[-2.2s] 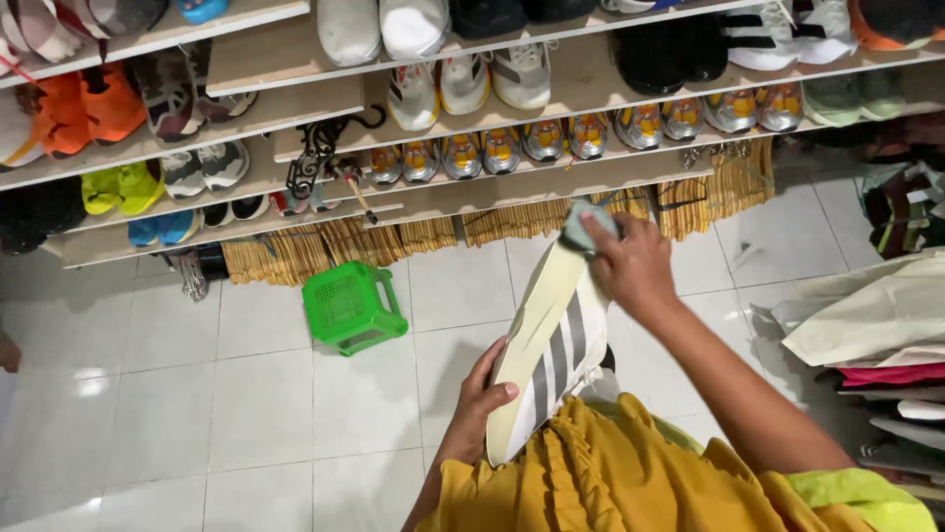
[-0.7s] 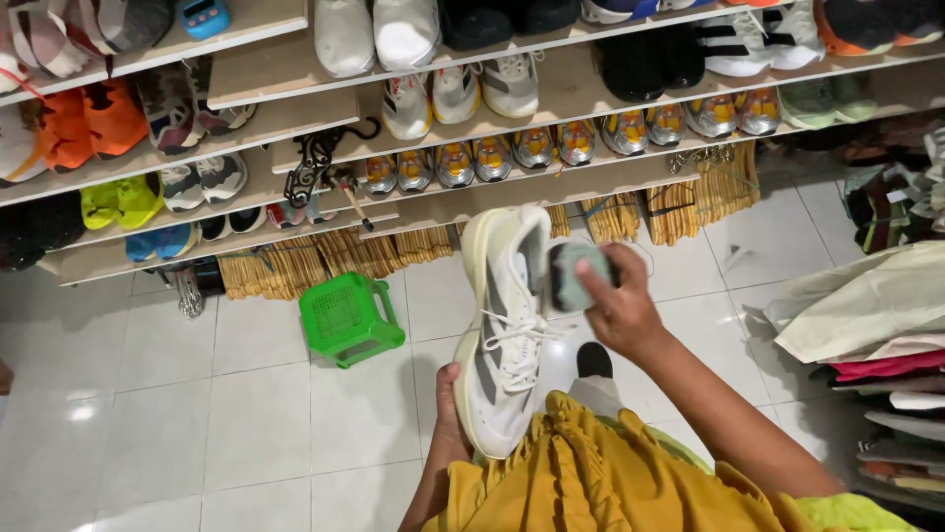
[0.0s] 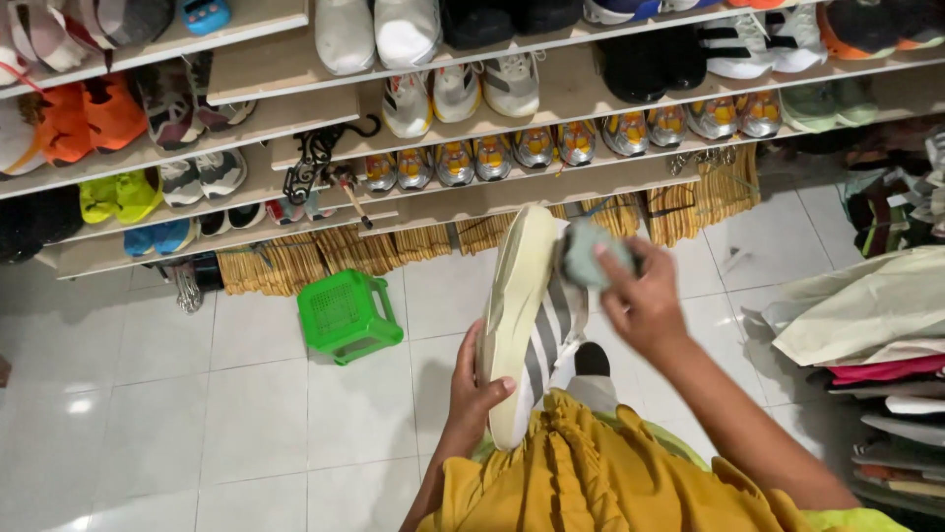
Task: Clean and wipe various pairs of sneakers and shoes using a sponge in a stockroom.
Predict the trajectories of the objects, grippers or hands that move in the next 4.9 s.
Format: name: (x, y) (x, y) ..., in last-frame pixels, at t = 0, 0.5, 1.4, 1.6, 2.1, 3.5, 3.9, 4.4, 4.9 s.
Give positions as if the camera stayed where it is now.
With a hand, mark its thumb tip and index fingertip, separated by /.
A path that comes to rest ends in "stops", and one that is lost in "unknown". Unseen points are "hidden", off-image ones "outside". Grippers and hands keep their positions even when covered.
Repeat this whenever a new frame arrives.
grey-green sponge: (594, 256) (515, 349) (537, 319) (599, 266) (597, 317) (603, 170) (599, 173) (594, 176) (713, 290)
white sneaker with grey stripes and cream sole: (529, 322) (540, 296) (580, 287) (576, 283) (627, 198) (580, 48) (582, 60) hidden hidden
black sneaker: (632, 68) (632, 68) (632, 68) (632, 68) (632, 68) hidden hidden hidden (637, 136)
left hand: (508, 381)/(482, 322) (532, 387)/(466, 321) (552, 394)/(487, 334) (551, 392)/(491, 331) (579, 333)/(518, 289) (532, 153)/(557, 153) (529, 172)/(543, 176) (554, 191)/(563, 199) (618, 161)/(628, 176)
right hand: (610, 285)/(597, 250) (547, 338)/(517, 321) (553, 331)/(538, 306) (604, 296)/(601, 259) (615, 332)/(589, 305) (579, 185)/(579, 185) (573, 166)/(582, 158) (578, 177)/(578, 183) (723, 284)/(694, 289)

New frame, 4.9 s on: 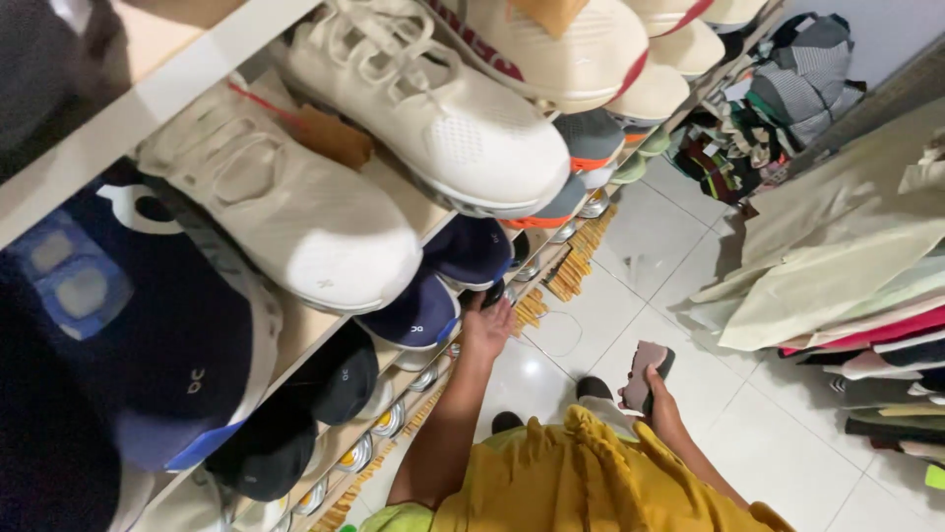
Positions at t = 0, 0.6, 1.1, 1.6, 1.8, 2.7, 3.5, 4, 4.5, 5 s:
grey-green sponge: (647, 374) (653, 330) (549, 382) (563, 500) (569, 426) (681, 339) (720, 361) (745, 416) (745, 399) (686, 457)
black sneaker: (484, 296) (432, 309) (478, 383) (547, 508) outside outside outside outside outside outside
left hand: (480, 291)/(497, 293) (418, 314)/(433, 308) (476, 466)/(500, 454) outside outside outside outside/(689, 507) outside/(677, 496) outside/(686, 505) (663, 520)/(627, 464)
right hand: (651, 368)/(629, 378) (652, 321)/(638, 340) (562, 382)/(530, 379) (567, 486)/(544, 506) (583, 429)/(554, 423) (664, 382)/(661, 349) (722, 402)/(713, 367) (751, 447)/(734, 414) (748, 416)/(740, 382) (703, 492)/(681, 454)

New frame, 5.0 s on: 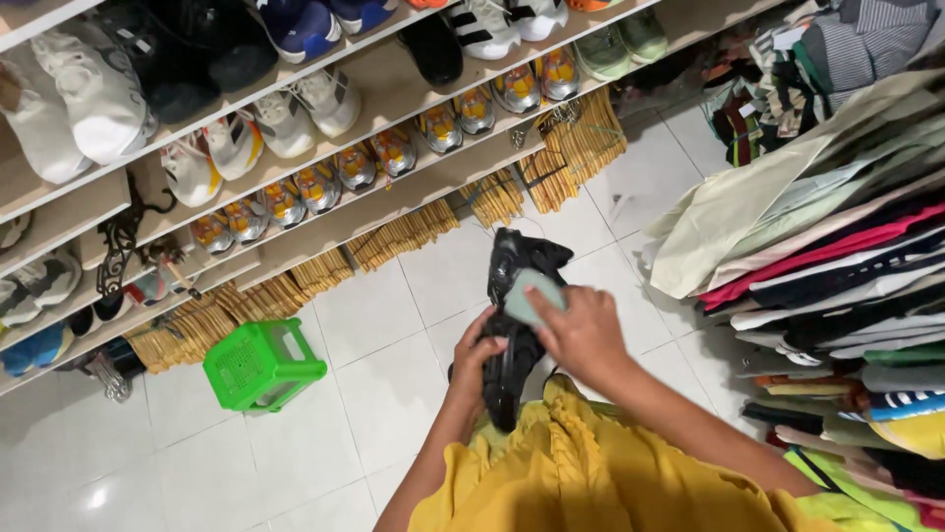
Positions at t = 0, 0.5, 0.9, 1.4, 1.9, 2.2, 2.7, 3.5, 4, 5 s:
grey-green sponge: (533, 299) (510, 319) (513, 321) (527, 275) (555, 286) (571, 292) (595, 302) (532, 251) (576, 253) (560, 322)
black sneaker: (517, 328) (515, 313) (528, 318) (532, 340) (520, 334) (553, 336) (539, 322) (523, 354) (482, 339) (518, 356)
left hand: (500, 346)/(500, 310) (470, 324)/(496, 315) (503, 351)/(508, 316) (512, 374)/(516, 321) (453, 368)/(501, 339) (483, 369)/(507, 331) (558, 392)/(490, 299) (550, 370)/(500, 308) (462, 341)/(501, 316) (484, 352)/(529, 346)
right hand: (537, 332)/(528, 291) (526, 344)/(502, 316) (525, 343)/(501, 319) (540, 298)/(517, 268) (548, 323)/(536, 320) (588, 316)/(563, 321) (571, 303)/(571, 276) (558, 261)/(543, 220) (588, 285)/(581, 235) (563, 334)/(542, 311)

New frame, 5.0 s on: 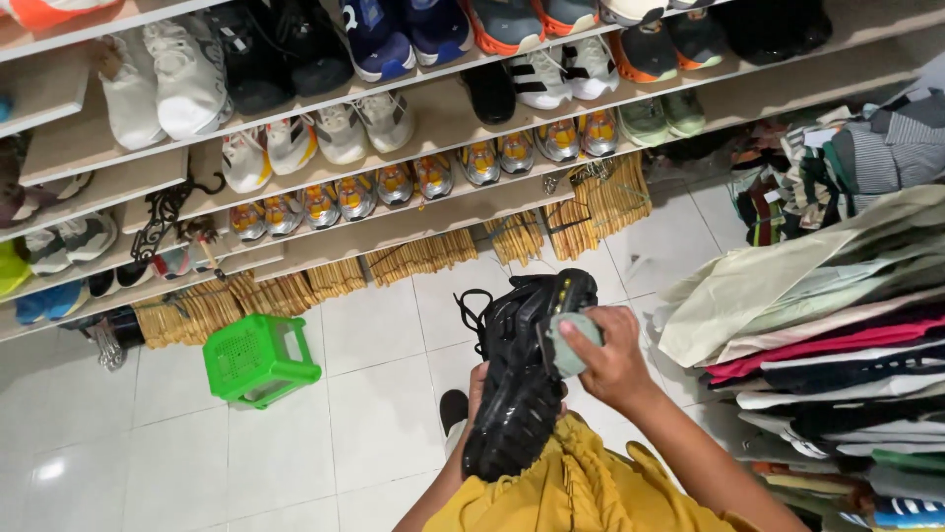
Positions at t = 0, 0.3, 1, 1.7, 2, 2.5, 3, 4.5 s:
grey-green sponge: (571, 343) (593, 340) (543, 275) (547, 247) (538, 249) (539, 268) (554, 282) (541, 264)
black sneaker: (523, 369) (514, 352) (449, 177) hidden hidden hidden hidden (417, 94)
black sneaker: (490, 92) (490, 92) (490, 92) (490, 92) (490, 92) (490, 92) (481, 89) (466, 236)
left hand: (490, 360)/(535, 362) (499, 351)/(528, 349) (469, 197)/(443, 186) (488, 140)/(481, 129) (487, 160)/(474, 145) (497, 176)/(497, 179) (488, 149)/(490, 148) (430, 346)/(462, 345)
right hand: (571, 356)/(557, 328) (592, 354)/(589, 327) (531, 287)/(537, 278) (535, 249)/(542, 255) (525, 251)/(534, 254) (522, 269)/(530, 275) (539, 283)/(544, 286) (551, 277)/(529, 254)

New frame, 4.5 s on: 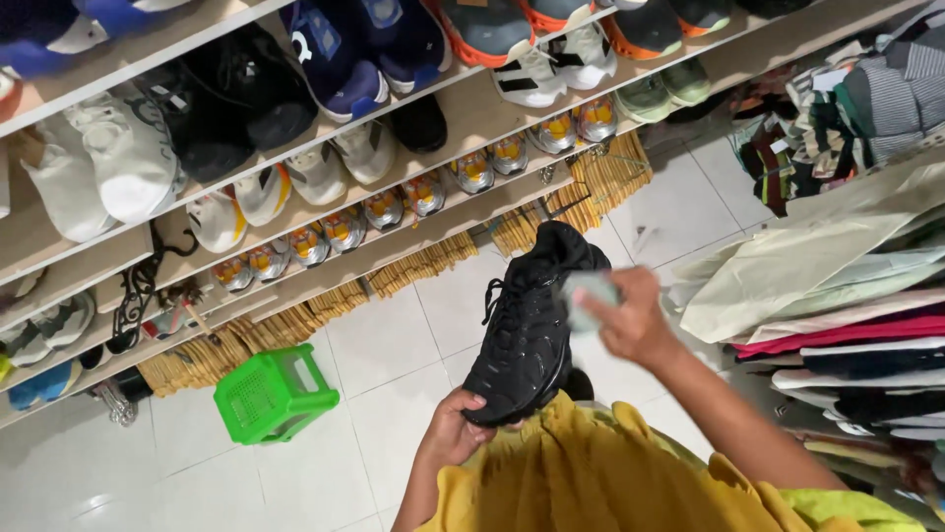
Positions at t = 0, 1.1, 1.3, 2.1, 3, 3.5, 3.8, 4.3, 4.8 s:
grey-green sponge: (588, 300) (607, 311) (482, 377) (527, 324) (585, 360) (607, 304) (522, 295) (503, 306) (534, 360)
black sneaker: (529, 325) (452, 316) (481, 324) (499, 338) (506, 356) (432, 395) (430, 413) (428, 422) (423, 352)
left hand: (476, 401)/(508, 391) (453, 376)/(425, 337) (450, 383)/(439, 345) (462, 390)/(455, 352) (516, 413)/(483, 335) (513, 377)/(496, 334) (523, 378)/(495, 331) (520, 375)/(499, 336) (462, 327)/(482, 320)
right hand: (599, 311)/(574, 293) (612, 339)/(616, 298) (510, 378)/(486, 358) (548, 342)/(525, 309) (584, 326)/(562, 322) (606, 328)/(618, 293) (535, 317)/(504, 292) (520, 328)/(485, 306) (540, 383)/(531, 351)

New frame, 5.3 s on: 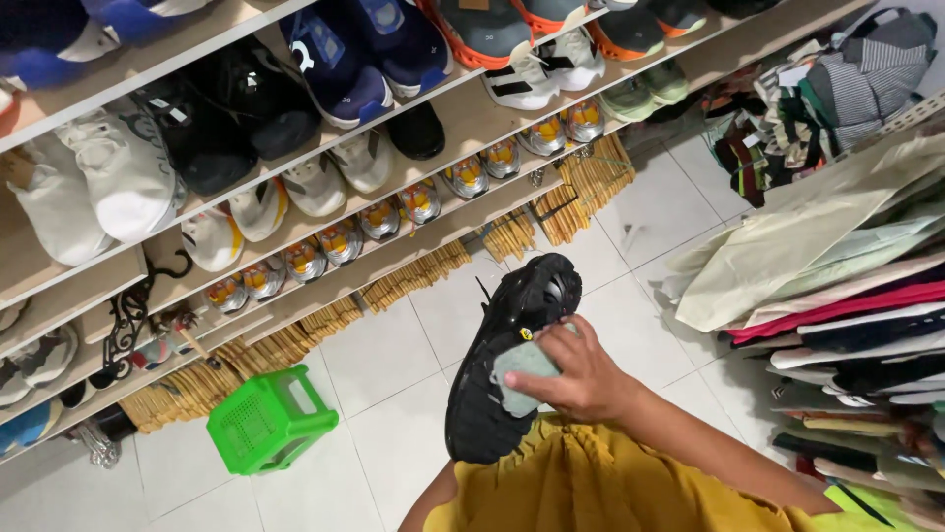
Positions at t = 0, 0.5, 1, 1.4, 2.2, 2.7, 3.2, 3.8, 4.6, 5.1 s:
grey-green sponge: (524, 377) (596, 285) (599, 309) (571, 265) (488, 178) (469, 193) (488, 185) (591, 241) (576, 223) (600, 200)
black sneaker: (508, 355) (544, 339) (544, 278) (496, 179) (446, 92) hidden hidden hidden (466, 74) (466, 74)
white sneaker with black stripes and red lining: (521, 81) (521, 81) (521, 81) (521, 81) hidden hidden hidden (527, 143) (544, 126) (603, 141)
left hand: (518, 348)/(540, 355) (522, 332)/(556, 332) (525, 283)/(512, 276) (501, 200)/(476, 203) (479, 122)/(459, 128) (462, 145)/(450, 151) (464, 180)/(459, 186) (505, 167)/(523, 165) (505, 238)/(517, 235) (534, 275)/(547, 258)
right hand: (548, 363)/(521, 354) (603, 302)/(588, 269) (590, 324)/(586, 308) (562, 281)/(561, 271) (484, 198)/(479, 183) (461, 209)/(466, 208) (477, 196)/(477, 188) (576, 247)/(577, 242) (593, 229)/(578, 217) (610, 207)/(590, 191)

